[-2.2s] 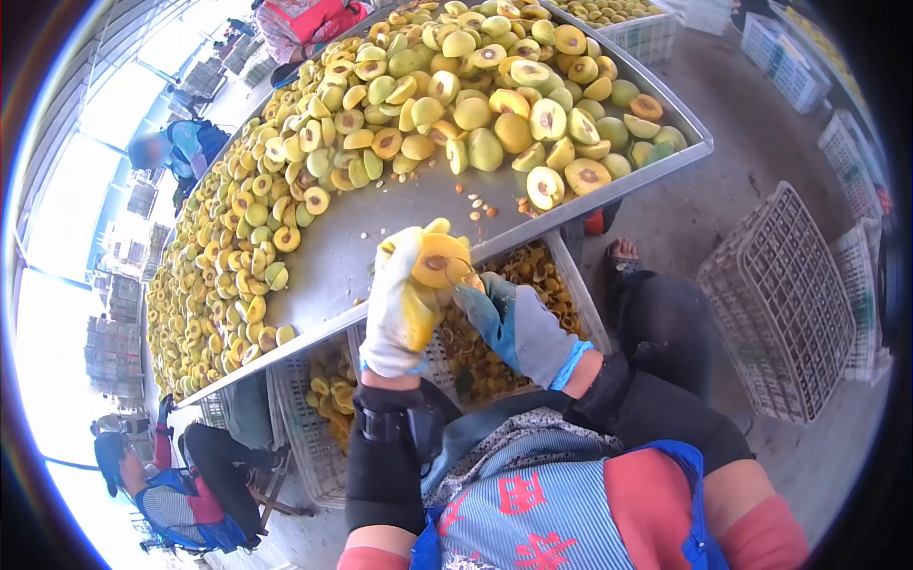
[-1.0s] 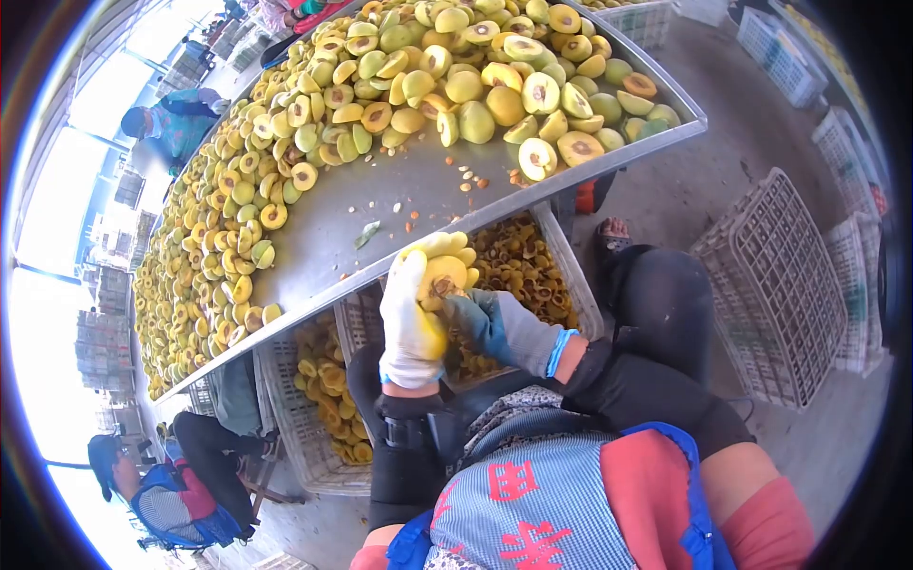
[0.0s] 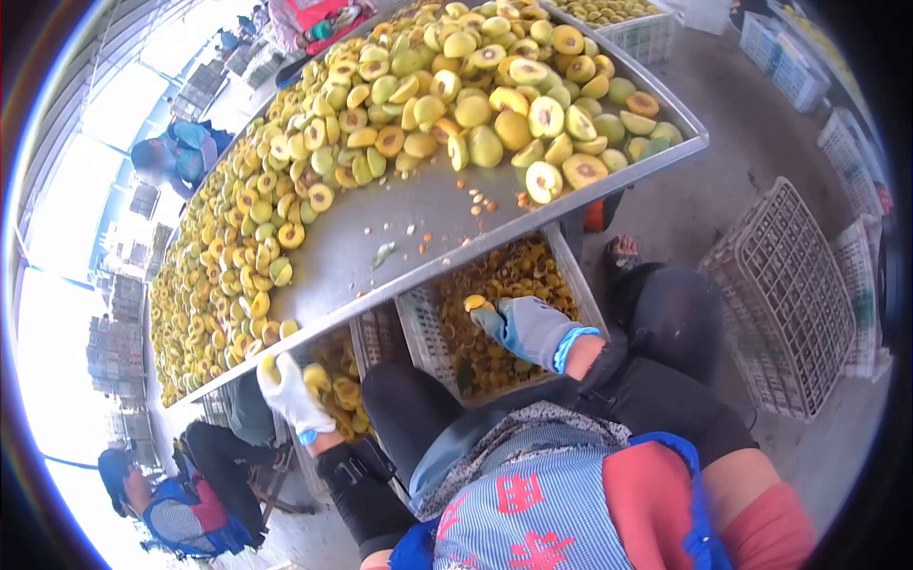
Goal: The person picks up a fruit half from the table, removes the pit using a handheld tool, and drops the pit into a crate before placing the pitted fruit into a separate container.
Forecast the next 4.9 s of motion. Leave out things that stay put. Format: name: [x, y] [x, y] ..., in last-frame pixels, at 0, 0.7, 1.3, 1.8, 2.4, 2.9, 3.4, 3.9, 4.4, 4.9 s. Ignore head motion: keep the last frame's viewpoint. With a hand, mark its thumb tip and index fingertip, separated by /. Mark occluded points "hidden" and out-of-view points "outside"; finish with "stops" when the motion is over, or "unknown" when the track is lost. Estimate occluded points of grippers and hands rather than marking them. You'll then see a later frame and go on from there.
pitting tool with wooden handle: [484, 309] [495, 274] [455, 297] [449, 295] [448, 309] [450, 344] [456, 318] [500, 286] [473, 285] [475, 302]
yellow-green peach half: [458, 151] [443, 158] [437, 284] [434, 297] [442, 300] [445, 314] hidden hidden hidden hidden
greenish peach half: [485, 147] [485, 147] [485, 147] [485, 147] [485, 147] [485, 147] [485, 147] [480, 138] [449, 275] [461, 294]
left hand: [284, 345]/[276, 337] [454, 167]/[444, 142] [400, 263]/[436, 250] [407, 274]/[433, 251] [413, 282]/[444, 259] [421, 276]/[453, 294] [309, 324]/[295, 313] [500, 145]/[476, 120] [419, 240]/[459, 233] [438, 256]/[481, 263]
right hand: [476, 319]/[495, 324] [492, 286]/[513, 289] [451, 310]/[444, 312] [453, 304]/[434, 320] [449, 314]/[432, 345] [446, 322]/[469, 380] [460, 314]/[472, 367] [490, 293]/[489, 312] [467, 300]/[465, 296] [469, 323]/[469, 318]

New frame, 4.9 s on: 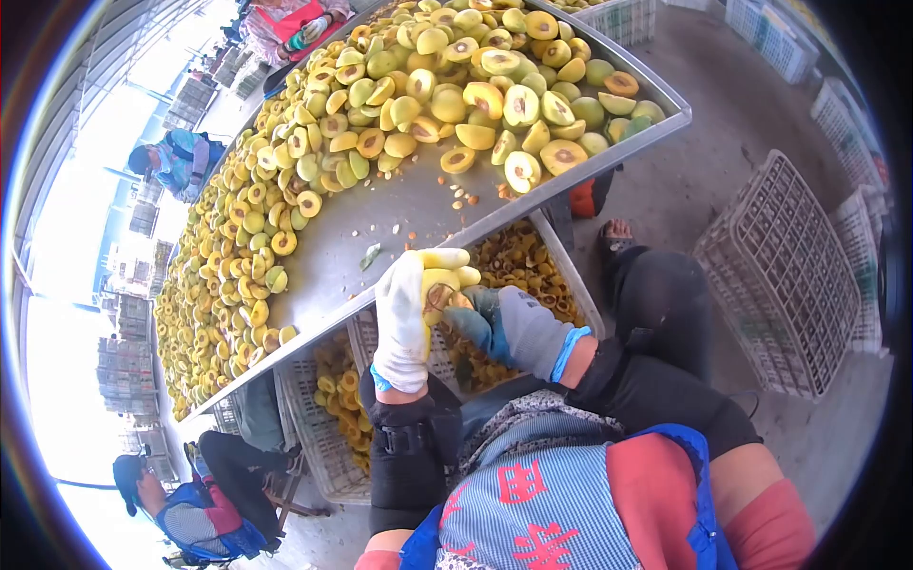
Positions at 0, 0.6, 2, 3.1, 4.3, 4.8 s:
pitting tool with wooden handle: [455, 298] [456, 308] [441, 332] [492, 256] [466, 292] [468, 292]
greenish peach half: [438, 291] [436, 307] [437, 311] hidden hidden hidden
yellow peach half: [458, 160] [458, 160] [458, 160] [447, 147] [451, 281] [450, 282]
left hand: [410, 255]/[456, 259] [415, 274]/[449, 275] [425, 279]/[459, 288] [463, 152]/[439, 142] [419, 252]/[446, 246] [421, 251]/[445, 242]
right hand: [449, 319]/[452, 314] [448, 323]/[463, 314] [439, 324]/[453, 368] [496, 255]/[487, 302] [454, 306]/[458, 308] [457, 309]/[464, 302]

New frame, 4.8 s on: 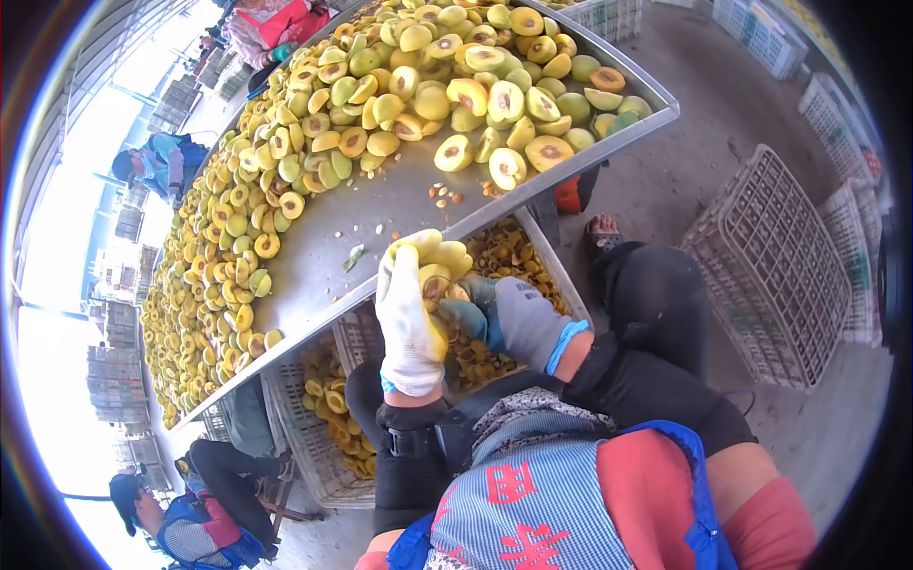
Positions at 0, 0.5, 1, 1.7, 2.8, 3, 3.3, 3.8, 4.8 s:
pitting tool with wooden handle: [454, 292] [446, 306] [444, 358] [489, 244] [458, 274] [450, 278] [447, 278] [440, 285] [445, 340]
yellow peach half: [435, 284] [441, 286] [389, 289] hidden hidden hidden hidden hidden hidden
yellow peach half: [454, 152] [454, 152] [454, 152] [454, 143] [437, 268] [443, 267] [440, 272] [432, 280] [428, 311]
left hand: [405, 251]/[430, 241] [411, 257]/[435, 243] [350, 255]/[366, 250] [465, 146]/[433, 133] [401, 240]/[425, 222] [401, 249]/[420, 223] [407, 241]/[435, 220] [400, 251]/[418, 219] [399, 260]/[438, 276]
right hand: [443, 310]/[450, 303] [441, 316]/[429, 325] [435, 323]/[465, 376] [492, 249]/[476, 273] [451, 286]/[447, 288] [456, 278]/[429, 300] [447, 276]/[438, 317] [440, 294]/[428, 309] [439, 316]/[459, 378]

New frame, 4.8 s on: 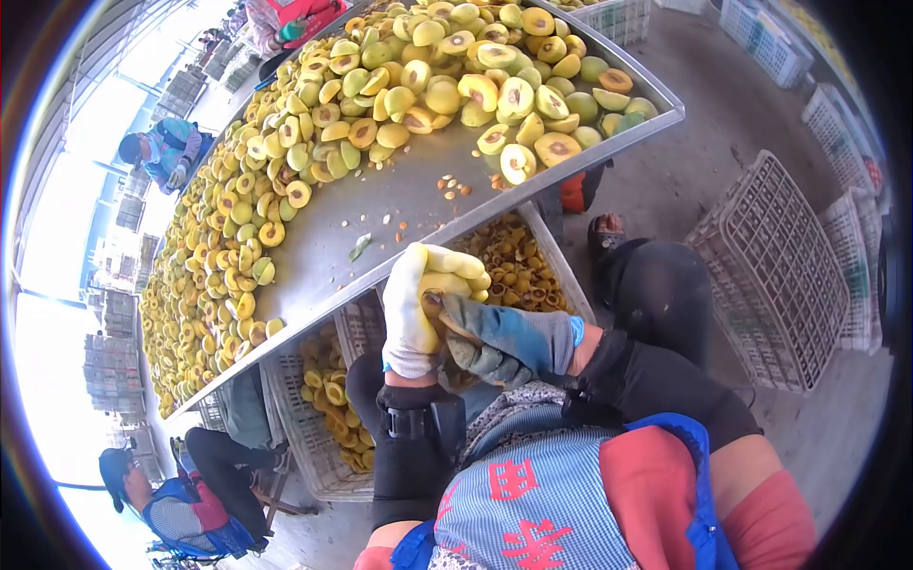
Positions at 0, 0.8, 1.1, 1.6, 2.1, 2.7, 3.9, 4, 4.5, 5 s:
pitting tool with wooden handle: [454, 325] [472, 311] [472, 302] [472, 286] [427, 320] [441, 310] [452, 319] [450, 322] [438, 314] [425, 308]
pale yellow peach half: [518, 164] [518, 164] [519, 153] [324, 202] [393, 301] [416, 305] [435, 311] [433, 314] [426, 303] [408, 292]
left hand: [410, 244]/[448, 263] [352, 221]/[335, 216] [539, 152]/[513, 136] [323, 178]/[342, 173] [401, 303]/[399, 287] [381, 289]/[408, 269] [389, 280]/[448, 286] [389, 279]/[445, 285] [388, 270]/[434, 269] [363, 259]/[400, 274]
right hand: [448, 300]/[466, 364] [476, 322]/[488, 309] [507, 318]/[518, 309] [470, 301]/[484, 288] [417, 332]/[420, 346] [429, 325]/[435, 321] [440, 331]/[452, 327] [441, 330]/[447, 327] [430, 320]/[438, 337] [422, 321]/[427, 335]

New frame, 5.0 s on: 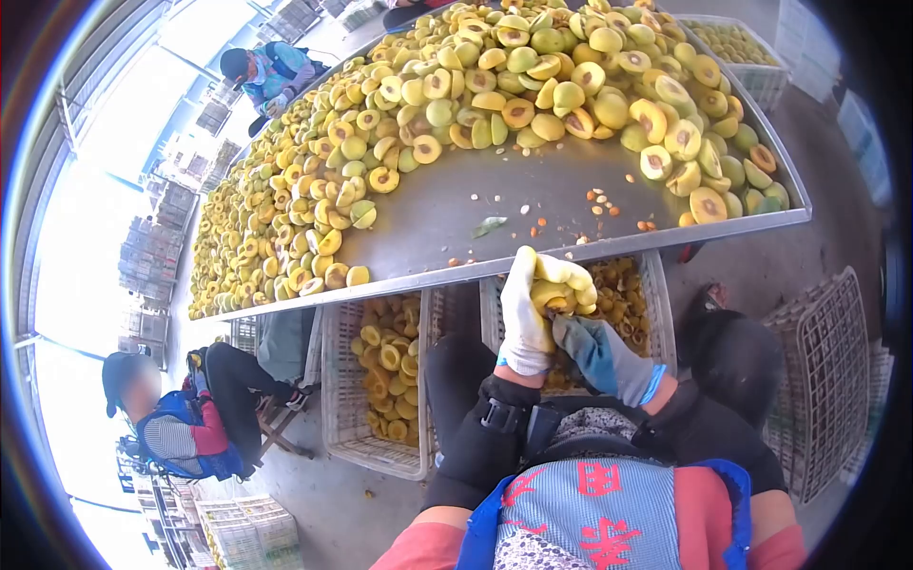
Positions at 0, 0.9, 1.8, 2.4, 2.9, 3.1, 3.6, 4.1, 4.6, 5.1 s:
pitting tool with wooden handle: [558, 318] [612, 285] [608, 336] [563, 334] [562, 323] [550, 325] [566, 305] [573, 346] [580, 335] [585, 331]
yellow-green peach half: hidden hidden hidden hidden hidden hidden [454, 229] [557, 315] [555, 282] [568, 291]
left hand: [521, 249]/[555, 278] [621, 167]/[614, 130] [586, 133]/[575, 127] [583, 120]/[563, 116] [464, 72]/[440, 61] [481, 105]/[465, 101] [474, 221]/[471, 204] [568, 295]/[581, 306] [549, 276]/[564, 259] [562, 285]/[567, 257]
right hand: [556, 331]/[546, 343] [605, 297]/[618, 298] [611, 349]/[621, 341] [567, 349]/[583, 341] [568, 339]/[579, 335] [559, 336]/[573, 331] [558, 313]/[557, 344] [576, 315]/[574, 373] [585, 308]/[580, 363] [590, 303]/[585, 356]

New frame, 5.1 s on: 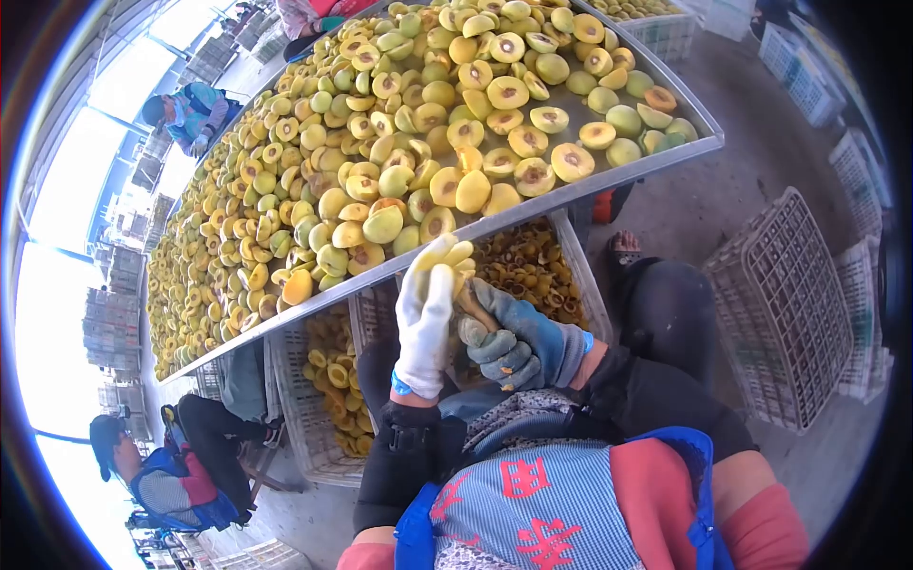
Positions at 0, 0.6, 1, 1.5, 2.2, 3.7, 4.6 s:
pitting tool with wooden handle: [474, 308] [476, 301] [444, 302] [433, 303] [451, 303] [451, 349] [452, 300]
yellow-green peach half: [451, 274] [454, 313] hidden hidden hidden hidden hidden
orange peach half: [297, 286] [297, 286] [295, 280] [411, 297] [429, 290] [413, 292] hidden
left hand: [440, 269]/[446, 241] [452, 303]/[454, 291] [304, 276]/[275, 270] [366, 274]/[411, 253] [391, 273]/[425, 249] [373, 269]/[408, 254] [314, 245]/[309, 230]
right hand: [477, 281]/[476, 332] [480, 277]/[478, 336] [446, 308]/[460, 347] [427, 318]/[431, 314] [441, 318]/[440, 317] [452, 332]/[474, 383] [446, 310]/[444, 323]

